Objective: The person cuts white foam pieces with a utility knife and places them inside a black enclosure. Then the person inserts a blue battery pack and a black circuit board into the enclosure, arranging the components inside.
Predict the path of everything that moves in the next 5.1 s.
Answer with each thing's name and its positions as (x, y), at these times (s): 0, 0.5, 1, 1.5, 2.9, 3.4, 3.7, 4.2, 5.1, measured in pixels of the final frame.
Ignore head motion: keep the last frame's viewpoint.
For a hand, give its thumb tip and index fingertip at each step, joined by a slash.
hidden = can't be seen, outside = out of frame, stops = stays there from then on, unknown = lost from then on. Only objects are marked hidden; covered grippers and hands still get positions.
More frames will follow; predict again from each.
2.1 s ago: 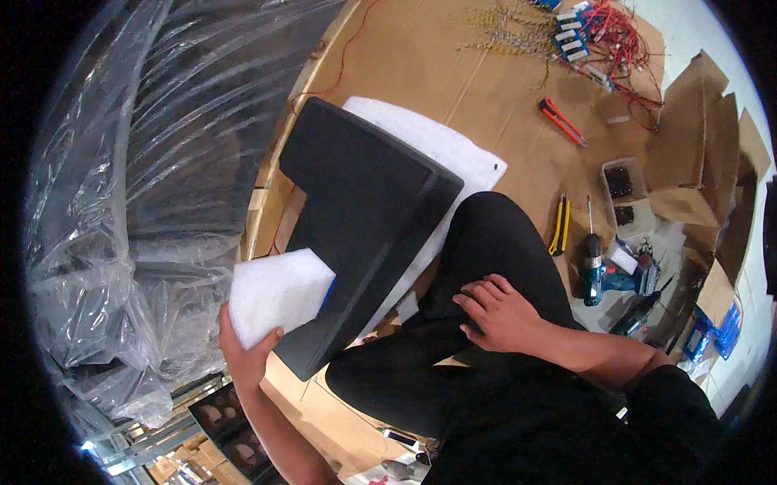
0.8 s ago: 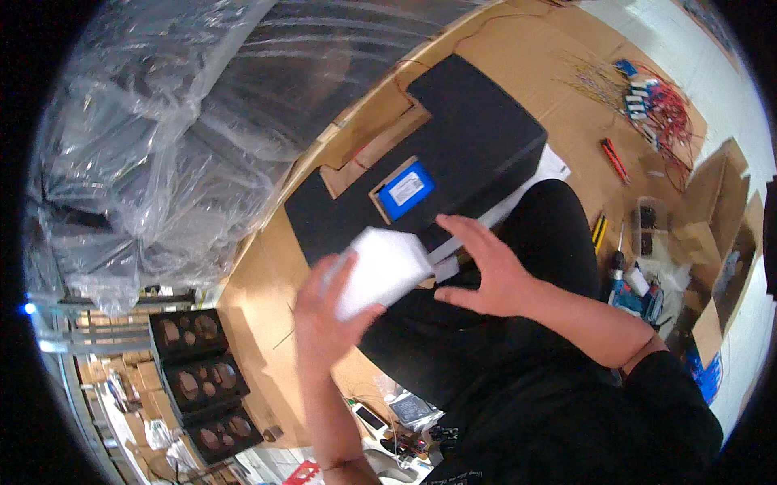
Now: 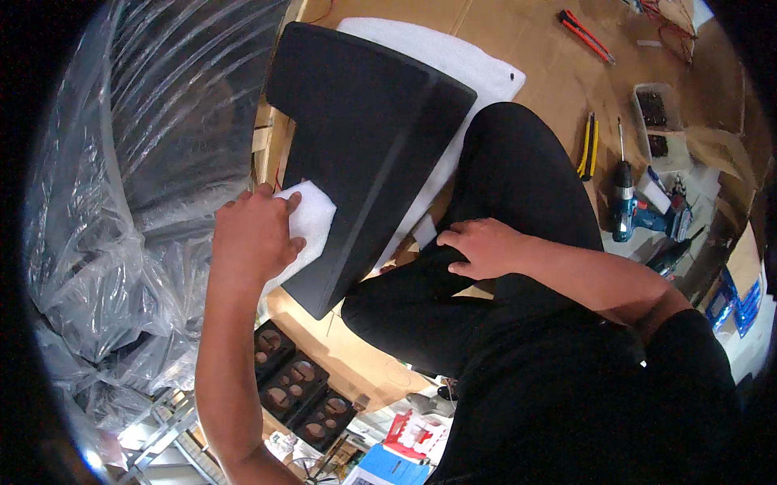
white foam block: (303, 228) (300, 232) (293, 239) (288, 243) (311, 264) (302, 287) (301, 289) (302, 286) (287, 304)
yellow utility knife: (589, 147) (589, 147) (589, 147) (589, 147) (602, 128) (617, 107) (488, 193) (401, 302) (412, 321)
left hand: (296, 246)/(292, 200) (290, 241)/(284, 204) (294, 238)/(294, 192) (289, 238)/(295, 188) (311, 316)/(270, 287) (323, 304)/(281, 278) (322, 303)/(278, 278) (323, 300)/(280, 275) (296, 309)/(256, 288)
right hand: (453, 267)/(443, 239) (449, 269)/(439, 244) (448, 272)/(436, 244) (446, 270)/(434, 244) (575, 155)/(582, 152) (625, 123)/(618, 117) (516, 235)/(492, 173) (411, 299)/(403, 286) (400, 311)/(402, 293)

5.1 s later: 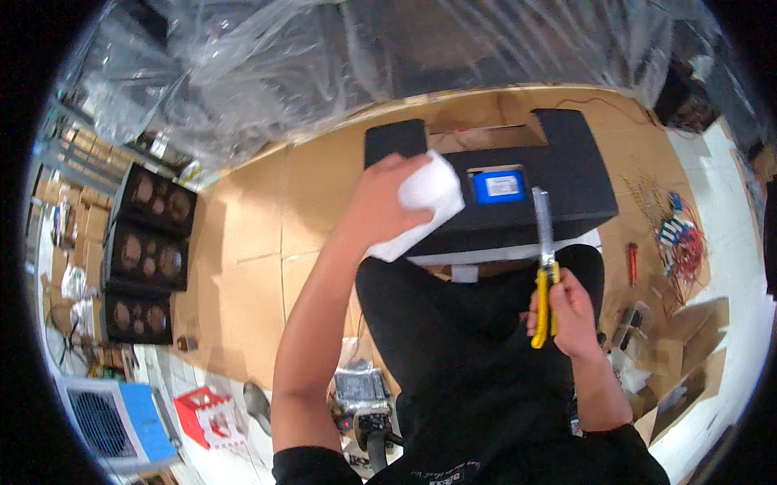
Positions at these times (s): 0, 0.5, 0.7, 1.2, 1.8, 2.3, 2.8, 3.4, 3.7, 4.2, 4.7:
white foam block: (422, 200) (436, 210) (435, 213) (437, 212) (437, 211) (436, 211) (434, 210) (429, 214) (427, 217) (423, 217) (398, 269)
yellow utility knife: (545, 297) (488, 249) (482, 243) (480, 242) (483, 246) (483, 250) (462, 227) (463, 247) (460, 247) (459, 249) (443, 289)
left hand: (422, 212)/(419, 159) (425, 236)/(440, 186) (425, 240)/(438, 189) (427, 241)/(442, 188) (428, 239)/(442, 190) (426, 238)/(442, 190) (421, 236)/(437, 191) (412, 241)/(427, 193) (408, 242)/(423, 194) (401, 242)/(417, 191) (377, 303)/(383, 248)
right hand: (547, 285)/(538, 280) (487, 268)/(495, 234) (481, 261)/(486, 228) (480, 257)/(482, 226) (481, 262)/(482, 231) (484, 269)/(485, 234) (474, 270)/(475, 233) (471, 266)/(470, 232) (469, 264)/(469, 234) (468, 262)/(468, 237) (456, 307)/(452, 280)

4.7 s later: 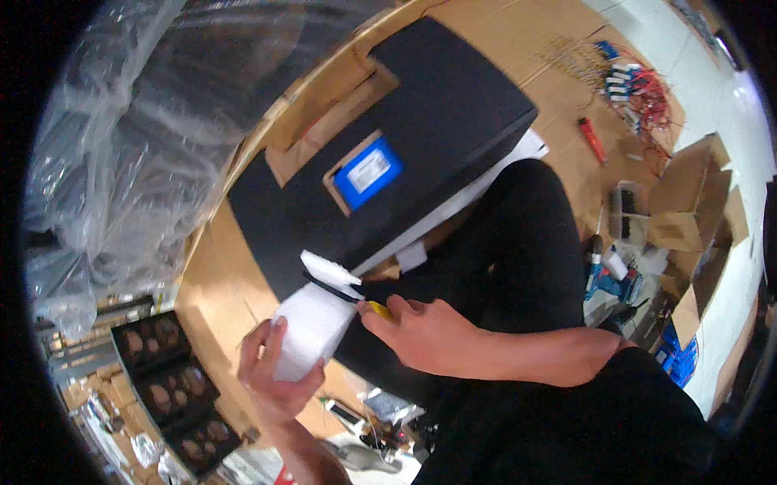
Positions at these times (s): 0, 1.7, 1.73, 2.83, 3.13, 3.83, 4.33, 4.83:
white foam block: (312, 327) (338, 373) (338, 373) (367, 342) (384, 334) (394, 329) (390, 332) (386, 333)
yellow utility knife: (378, 309) (377, 338) (377, 338) (404, 372) (390, 367) (395, 368) (396, 363) (401, 358)
left hand: (315, 366)/(282, 322) (348, 401)/(308, 380) (348, 401)/(307, 380) (356, 387)/(323, 361) (365, 385)/(333, 365) (375, 386)/(339, 363) (371, 386)/(340, 362) (364, 383)/(336, 359)
right hand: (392, 332)/(370, 308) (394, 349)/(370, 340) (394, 349)/(371, 340) (405, 389)/(400, 361) (394, 381)/(386, 357) (403, 380)/(393, 355) (404, 375)/(408, 363) (409, 367)/(412, 355)

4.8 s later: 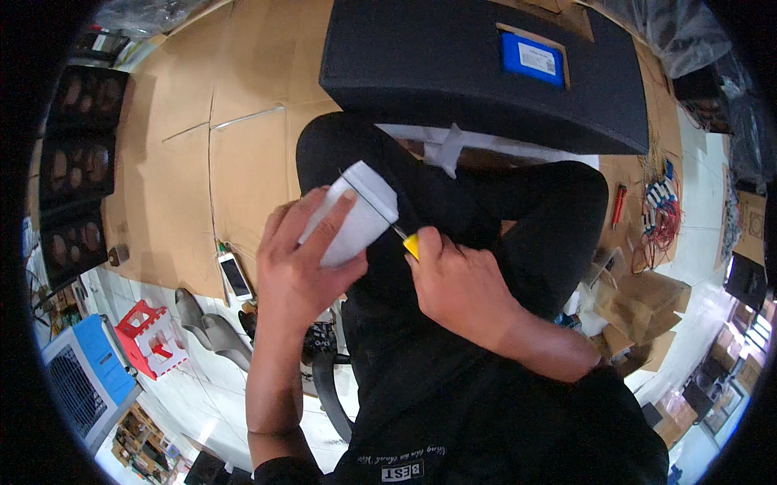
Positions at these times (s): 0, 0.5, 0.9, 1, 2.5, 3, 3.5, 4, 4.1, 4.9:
white foam block: (352, 213) (345, 214) (342, 214) (341, 210) (393, 315) (490, 188) stops
yellow utility knife: (412, 245) (406, 234) (407, 230) (399, 218) (551, 253) (622, 201) (611, 193) (609, 217) (606, 220) (594, 238)
thin white foam slice: hidden hidden hidden hidden hidden (548, 152) (506, 55) (526, 59) (529, 59) (519, 58)
left hand: (345, 252)/(351, 196) (340, 250)/(347, 195) (338, 248)/(343, 193) (336, 245)/(340, 190) (369, 329)/(341, 226) (493, 177)/(473, 122) (494, 52)/(475, 27) (533, 103)/(512, 43) (545, 113)/(522, 45) (558, 128)/(547, 57)
right hand: (414, 261)/(429, 249) (417, 251)/(427, 234) (421, 242)/(424, 226) (415, 232)/(417, 213) (498, 291)/(500, 235) (595, 172)/(598, 178) (597, 173)/(600, 180) (621, 206)/(612, 199) (619, 209)/(610, 202) (607, 229)/(594, 228)

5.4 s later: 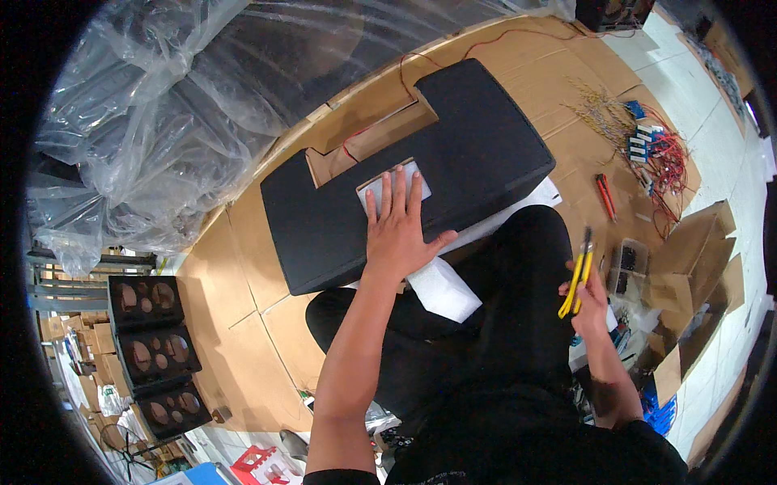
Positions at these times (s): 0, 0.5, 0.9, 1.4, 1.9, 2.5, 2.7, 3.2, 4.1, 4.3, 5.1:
white foam block: (444, 290) (444, 290) (444, 290) (415, 281) (417, 275) (593, 237) (577, 243) (579, 268) stops
yellow utility knife: (578, 279) (601, 249) (579, 252) (586, 249) stops
thin white foam slice: (393, 190) (394, 183) (402, 184) (407, 184) (402, 176) (393, 176) (388, 171) (388, 173) (395, 190) stops
left hand: (453, 233)/(413, 174) (426, 231)/(406, 172) (423, 231)/(409, 170) (422, 224)/(402, 165) (417, 218)/(401, 164) (405, 216)/(397, 164) (398, 215)/(388, 162) (398, 213)/(390, 161) (321, 297)/(286, 281) (314, 325)/(286, 315) (343, 382)/(327, 373)
right hand: (584, 282)/(586, 256) (598, 264)/(602, 235) (580, 256)/(587, 252) (422, 317)/(409, 285) (409, 307)/(384, 291) (566, 267)/(589, 236) (564, 275)/(581, 245) (579, 347)/(584, 339) (622, 302)/(625, 301) (628, 258)/(633, 262) (627, 255)/(633, 254)

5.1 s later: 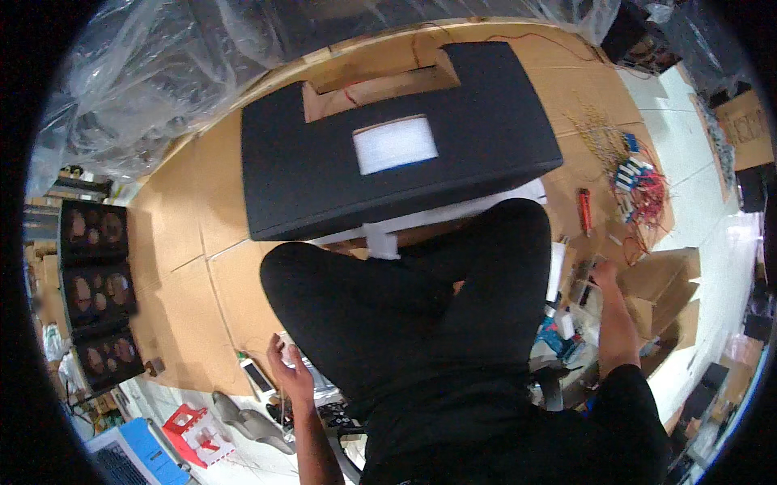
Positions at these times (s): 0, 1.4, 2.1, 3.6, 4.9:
bunch of small black screws: hidden (506, 144) (502, 126) stops
left hand: (291, 347)/(275, 336) (296, 321)/(276, 313) (294, 322)/(276, 314) (287, 310)/(266, 306) (271, 321)/(252, 315)
right hand: (592, 270)/(598, 271) (510, 147)/(507, 141) (596, 164)/(588, 159) (590, 277)/(591, 277) (574, 272)/(575, 269)

